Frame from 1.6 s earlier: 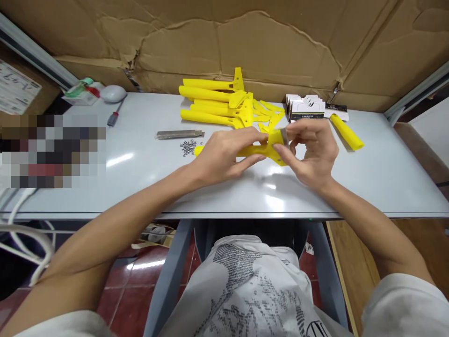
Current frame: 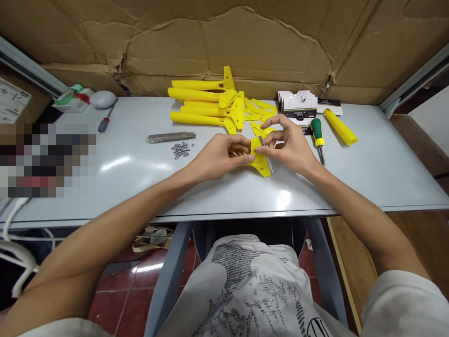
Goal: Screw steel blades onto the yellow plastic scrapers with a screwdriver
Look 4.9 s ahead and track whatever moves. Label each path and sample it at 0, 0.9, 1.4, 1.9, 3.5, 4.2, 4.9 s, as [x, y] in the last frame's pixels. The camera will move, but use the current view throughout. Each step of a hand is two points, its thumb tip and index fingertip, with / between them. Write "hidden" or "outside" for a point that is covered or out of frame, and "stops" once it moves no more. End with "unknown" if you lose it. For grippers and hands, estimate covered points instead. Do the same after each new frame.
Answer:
yellow plastic scraper with steel blade: [253, 157] [235, 164] [244, 162] [247, 164] [248, 162] [248, 162] [252, 162]
green and yellow screwdriver: [318, 138] [335, 118] [310, 104] [282, 127] [305, 104] [297, 114] [290, 120]
left hand: [261, 162]/[254, 154] [251, 162]/[250, 155] [262, 157]/[259, 148] stops
right hand: [250, 153]/[264, 131] [328, 113]/[331, 97] [302, 108]/[334, 65] [268, 144]/[267, 142] [281, 114]/[301, 66] [278, 120]/[310, 72] [286, 166]/[313, 105]

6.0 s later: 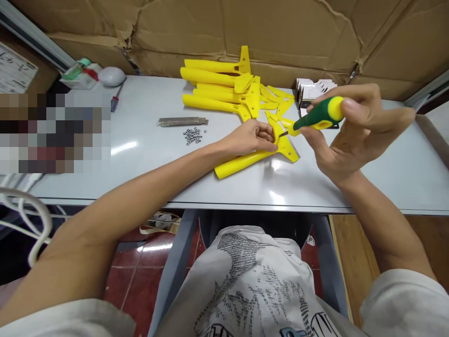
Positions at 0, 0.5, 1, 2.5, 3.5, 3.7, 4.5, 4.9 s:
green and yellow screwdriver: [314, 118] [307, 123] [307, 118] [312, 119] [303, 119] [305, 119] [311, 122] [351, 96]
right hand: [301, 142]/[348, 100] [311, 159]/[332, 117] [322, 144]/[330, 101] [311, 150]/[341, 99] [294, 137]/[294, 105] [286, 140]/[295, 96] [281, 148]/[310, 80] [322, 108]/[400, 34]

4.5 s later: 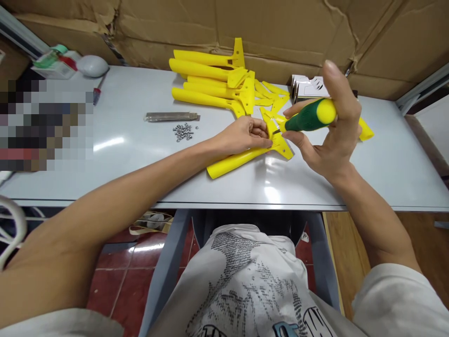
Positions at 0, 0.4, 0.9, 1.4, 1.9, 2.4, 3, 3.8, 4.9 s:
yellow plastic scraper with steel blade: [254, 153] [251, 152] [258, 147] [256, 148] [255, 143] stops
green and yellow screwdriver: [306, 118] [347, 91] [319, 111] [327, 99] [313, 104] [309, 99] [303, 99] [297, 99] [301, 101]
left hand: [274, 149]/[272, 141] [271, 150]/[267, 140] [265, 147]/[267, 148] [266, 150]/[263, 144] [265, 148]/[267, 145] [264, 149]/[268, 141] [260, 148]/[265, 142] stops
right hand: [276, 145]/[305, 73] [318, 103]/[398, 24] [320, 87]/[326, 88] [314, 89]/[317, 90] [299, 103]/[326, 64] [299, 112]/[323, 63] [294, 120]/[316, 64] [287, 124]/[309, 57] [283, 128]/[311, 63]

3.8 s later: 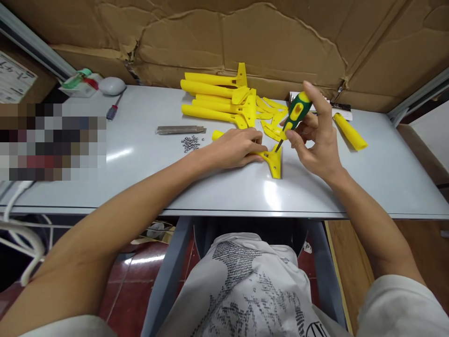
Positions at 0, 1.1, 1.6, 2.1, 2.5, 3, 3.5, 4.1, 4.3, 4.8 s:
green and yellow screwdriver: [294, 117] [297, 118] [306, 116] [301, 115] [299, 116] [297, 118] [297, 118] [297, 118] [302, 120] [303, 114]
right hand: [286, 138]/[302, 83] [282, 141]/[304, 88] [299, 134]/[322, 80] [295, 130]/[310, 77] [297, 134]/[309, 82] [288, 142]/[307, 89] [285, 140]/[308, 90] [285, 141]/[307, 91] [285, 144]/[315, 88] [289, 136]/[316, 84]

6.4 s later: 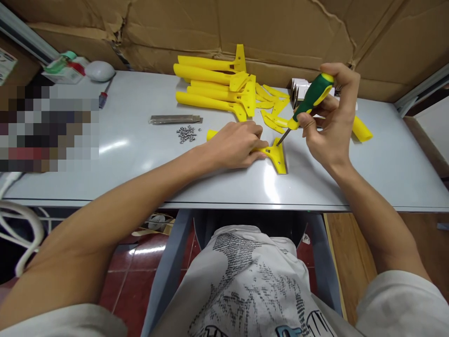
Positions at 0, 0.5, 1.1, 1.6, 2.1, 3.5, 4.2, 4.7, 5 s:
yellow plastic scraper with steel blade: [257, 148] [256, 144] [259, 152] [258, 148] [258, 149] [259, 135] [240, 92] [239, 68] [238, 69]
black and white cardboard sleeve: [316, 122] [316, 122] [316, 122] [316, 122] [316, 122] [316, 122] [309, 100] [297, 116] [291, 103]
left hand: [263, 154]/[262, 150] [261, 150]/[267, 146] [265, 158]/[263, 152] [264, 155]/[265, 149] [264, 155]/[265, 150] [262, 138]/[277, 127] [241, 60]/[246, 76] [235, 56]/[228, 61] [240, 58]/[227, 61]
right hand: [293, 117]/[318, 72] [290, 124]/[306, 70] [289, 119]/[308, 75] [282, 125]/[306, 74] [287, 124]/[299, 80] [332, 122]/[335, 106] [305, 119]/[310, 81] [286, 120]/[297, 90] [302, 100]/[300, 76]

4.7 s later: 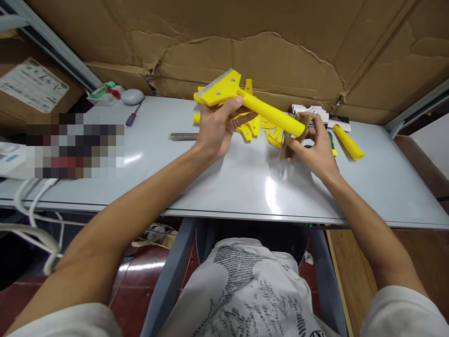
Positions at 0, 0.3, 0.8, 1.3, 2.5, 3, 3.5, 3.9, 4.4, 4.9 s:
yellow plastic scraper with steel blade: [249, 101] [248, 102] [247, 102] [268, 123] [272, 145] [324, 141] [355, 139] [354, 139] [352, 146] hidden
black and white cardboard sleeve: [295, 139] [289, 130] [286, 125] [272, 147] [261, 130] [313, 125] [342, 122] [342, 121] stops
left hand: [246, 94]/[240, 96] [250, 96]/[239, 96] [246, 95]/[239, 97] [273, 120]/[261, 113] [260, 127]/[256, 112] [252, 118]/[252, 113] [250, 129]/[252, 121] [250, 131]/[255, 123] [222, 104]/[228, 102] unknown
right hand: [286, 140]/[296, 116] [299, 126]/[298, 105] [288, 138]/[295, 118] [279, 151]/[282, 114] [278, 154]/[266, 135] unknown

